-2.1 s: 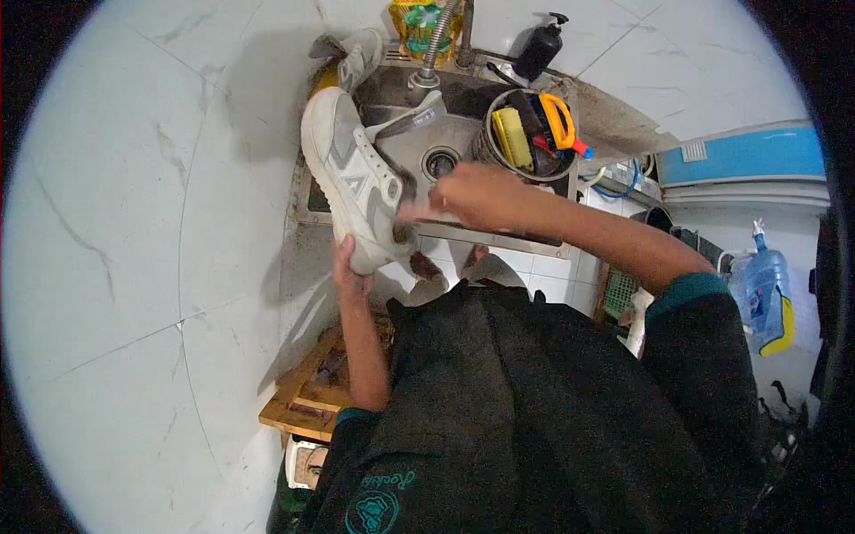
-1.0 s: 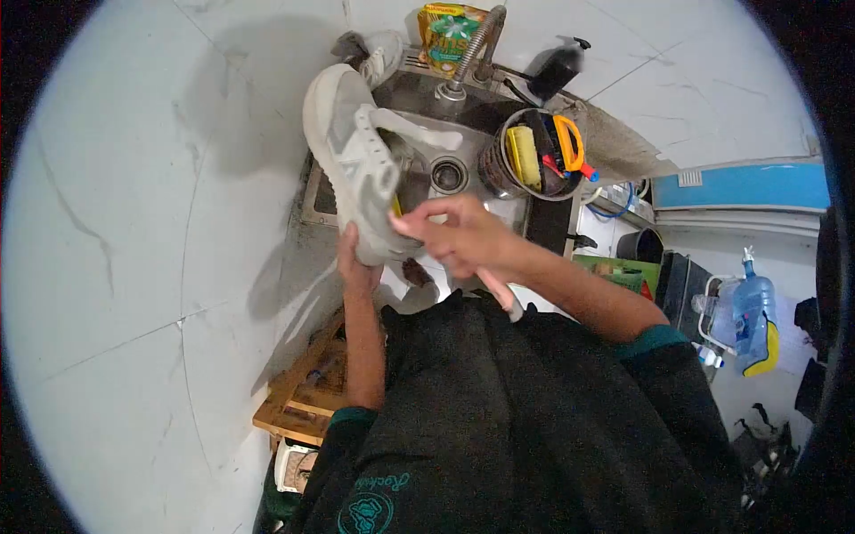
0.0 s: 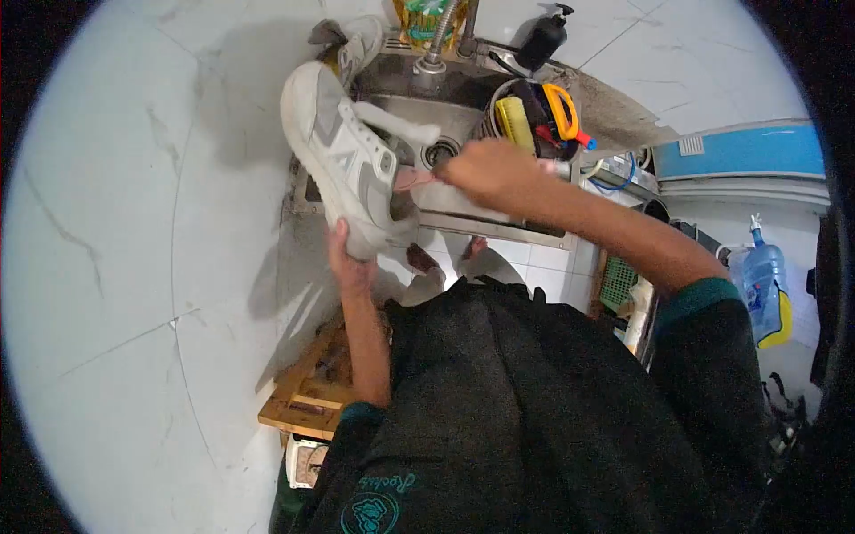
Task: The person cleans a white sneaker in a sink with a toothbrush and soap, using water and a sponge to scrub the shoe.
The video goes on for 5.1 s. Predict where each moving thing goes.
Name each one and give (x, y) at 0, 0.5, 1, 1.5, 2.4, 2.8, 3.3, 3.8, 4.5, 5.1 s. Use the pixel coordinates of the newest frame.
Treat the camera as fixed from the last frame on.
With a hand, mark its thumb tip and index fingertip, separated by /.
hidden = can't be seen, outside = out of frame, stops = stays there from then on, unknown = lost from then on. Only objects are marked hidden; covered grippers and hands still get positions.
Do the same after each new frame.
white and grey sneaker: (345, 160) (329, 156) (349, 138) (345, 145) (359, 133) (375, 124) (341, 132) (338, 142) (325, 152) (331, 153)
pink long-handled brush: (470, 174) (462, 214) (488, 207) (488, 225) (501, 176) (507, 192) (496, 192) (514, 194) (498, 221) (507, 221)
left hand: (333, 223)/(342, 197) (324, 222)/(332, 195) (337, 219)/(321, 193) (327, 228)/(324, 195) (343, 200)/(362, 160) (359, 178)/(400, 132) (346, 191)/(355, 166) (363, 189)/(341, 168) (330, 210)/(325, 188) (332, 214)/(337, 188)
right hand: (464, 206)/(450, 199) (449, 185)/(452, 182) (476, 215)/(472, 212) (475, 212)/(481, 206) (514, 185)/(493, 175) (509, 194)/(485, 181) (470, 173)/(464, 191) (487, 184)/(497, 201) (483, 216)/(480, 227) (494, 209)/(461, 191)

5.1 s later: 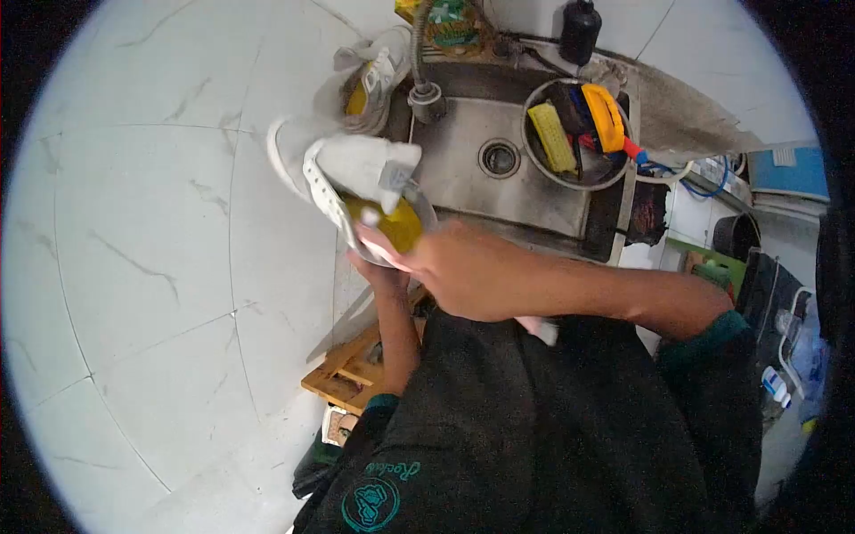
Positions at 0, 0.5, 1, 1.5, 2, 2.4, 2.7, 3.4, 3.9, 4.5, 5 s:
white and grey sneaker: (347, 187) (369, 178) (387, 185) (386, 189) (396, 190) (394, 186) (371, 181) (379, 178) (375, 206) (354, 211) (356, 213)
pink long-handled brush: (448, 280) (480, 185) (475, 172) (441, 219) (460, 237) (463, 231) (454, 244) (468, 258) (395, 169) (369, 238) (365, 215)
left hand: (345, 243)/(359, 215) (363, 229)/(367, 201) (372, 223)/(390, 201) (371, 232)/(393, 202) (382, 231)/(405, 204) (379, 233)/(403, 209) (359, 228)/(384, 206) (378, 226)/(389, 203) (403, 246)/(396, 203) (367, 244)/(348, 213) (368, 234)/(348, 215)
right hand: (429, 272)/(404, 251) (466, 193)/(424, 187) (459, 199)/(460, 191) (458, 234)/(443, 218) (432, 220)/(432, 211) (429, 224)/(417, 220) (440, 236)/(431, 235) (456, 255)/(438, 249) (419, 181)/(402, 156) (400, 270)/(360, 228) (399, 253)/(350, 206)

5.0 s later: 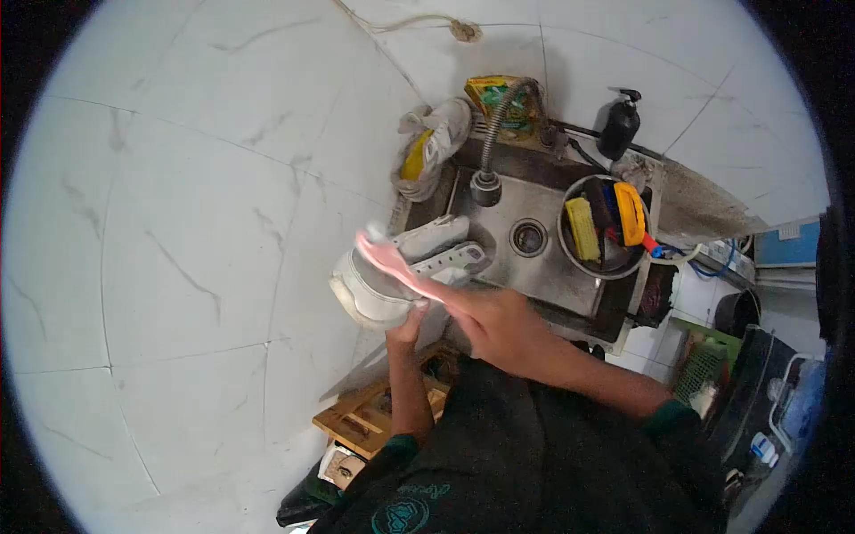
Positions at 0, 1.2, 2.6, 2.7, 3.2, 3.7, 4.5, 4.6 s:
white and grey sneaker: (401, 274) (418, 279) (411, 278) (420, 275) (439, 272) (436, 277) (468, 266) (469, 266)
pink long-handled brush: (438, 290) (466, 325) (490, 342) (475, 306) (485, 295) (622, 246) (636, 281) (637, 282)
left hand: (410, 296)/(392, 274) (437, 314)/(406, 281) (403, 300)/(371, 274) (431, 311)/(389, 282) (458, 303)/(429, 277) (395, 301)/(412, 262) (419, 267)/(445, 247) (422, 265)/(449, 246)
right hand: (460, 326)/(428, 281) (488, 348)/(459, 314) (514, 359)/(479, 328) (503, 345)/(466, 314) (506, 326)/(477, 297) (627, 266)/(625, 244) (639, 295)/(644, 282) (639, 294)/(643, 282)

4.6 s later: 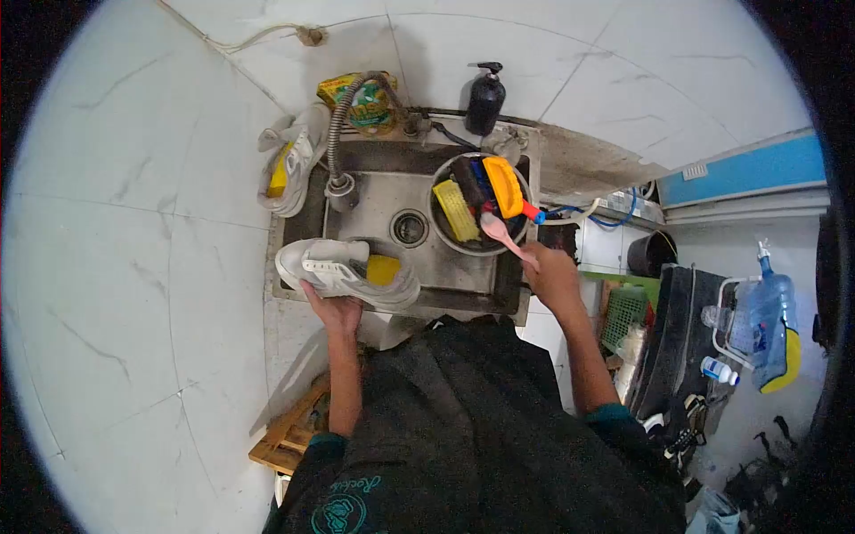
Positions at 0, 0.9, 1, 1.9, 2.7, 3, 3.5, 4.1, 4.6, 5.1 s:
white and grey sneaker: (346, 272) (348, 274) (349, 273) (332, 279) (303, 271) (303, 273) (298, 286) (330, 292) (334, 285) (339, 278)
pink long-handled brush: (521, 252) (528, 254) (521, 254) (356, 303) (370, 295) (384, 280) (399, 283) (409, 278) (405, 285) (513, 248)
left hand: (299, 282)/(323, 256) (307, 280)/(327, 260) (317, 286)/(332, 266) (337, 307)/(313, 284) (285, 299)/(284, 271) (284, 295)/(281, 269) (289, 322)/(271, 293) (331, 328)/(308, 298) (339, 321)/(310, 289) (317, 297)/(317, 274)
right hand: (526, 264)/(528, 251) (538, 256)/(531, 252) (534, 261)/(522, 255) (381, 321)/(352, 299) (387, 322)/(364, 287) (392, 306)/(377, 271) (412, 297)/(395, 275) (424, 308)/(400, 291) (418, 306)/(402, 286) (522, 258)/(517, 247)

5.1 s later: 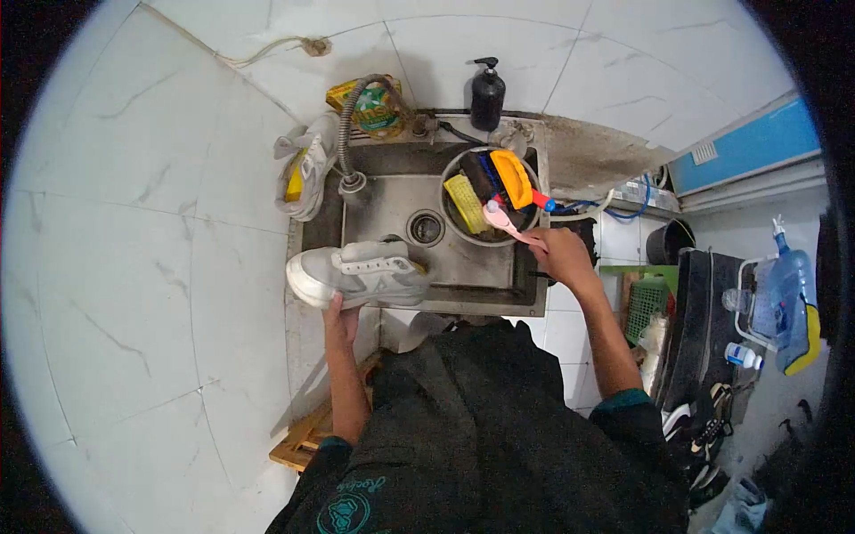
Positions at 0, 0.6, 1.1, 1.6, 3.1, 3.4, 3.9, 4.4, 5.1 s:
white and grey sneaker: (357, 275) (365, 259) (379, 246) (378, 237) (366, 221) (377, 217) (393, 225) (407, 237) (385, 238)
pink long-handled brush: (526, 238) (534, 226) (542, 228) stops
left hand: (335, 293)/(336, 273) (337, 266)/(346, 258) (349, 240)/(346, 238) (363, 235)/(345, 234) (365, 219)/(332, 204) (340, 213)/(321, 209) (351, 221)/(349, 218) (366, 220)/(367, 216) (338, 218)/(340, 219)
right hand: (534, 244)/(529, 235) (549, 229)/(554, 210) unknown

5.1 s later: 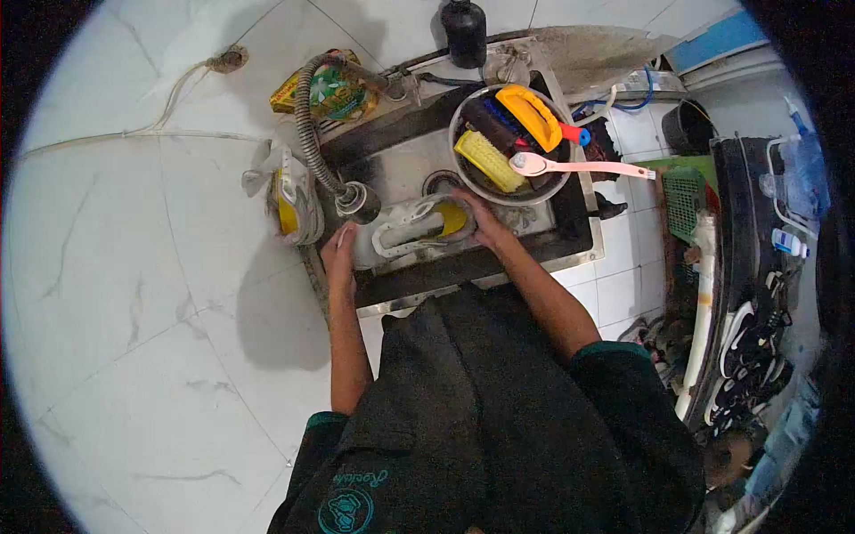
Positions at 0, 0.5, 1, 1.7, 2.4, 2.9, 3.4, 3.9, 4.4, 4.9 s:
white and grey sneaker: (407, 228) (380, 233) (370, 237) (346, 251) (328, 248) (344, 234) (366, 237) (353, 224) (345, 216) (333, 225)
left hand: (348, 228)/(350, 225) (331, 238)/(323, 233) (328, 246)/(307, 246) (283, 250)/(272, 247) (365, 230)/(337, 210) (273, 254)/(247, 231) (341, 260)/(362, 231) (322, 244)/(350, 219) (319, 238)/(347, 213) (312, 248)/(338, 224)
right hand: (457, 189)/(451, 189) (423, 192)/(419, 196) (405, 209)/(411, 198) (402, 227)/(406, 225) (403, 228)/(408, 220) (428, 220)/(432, 216) (423, 233)/(431, 225) (404, 216)/(411, 202) (394, 208)/(405, 191) (394, 224)/(399, 209)

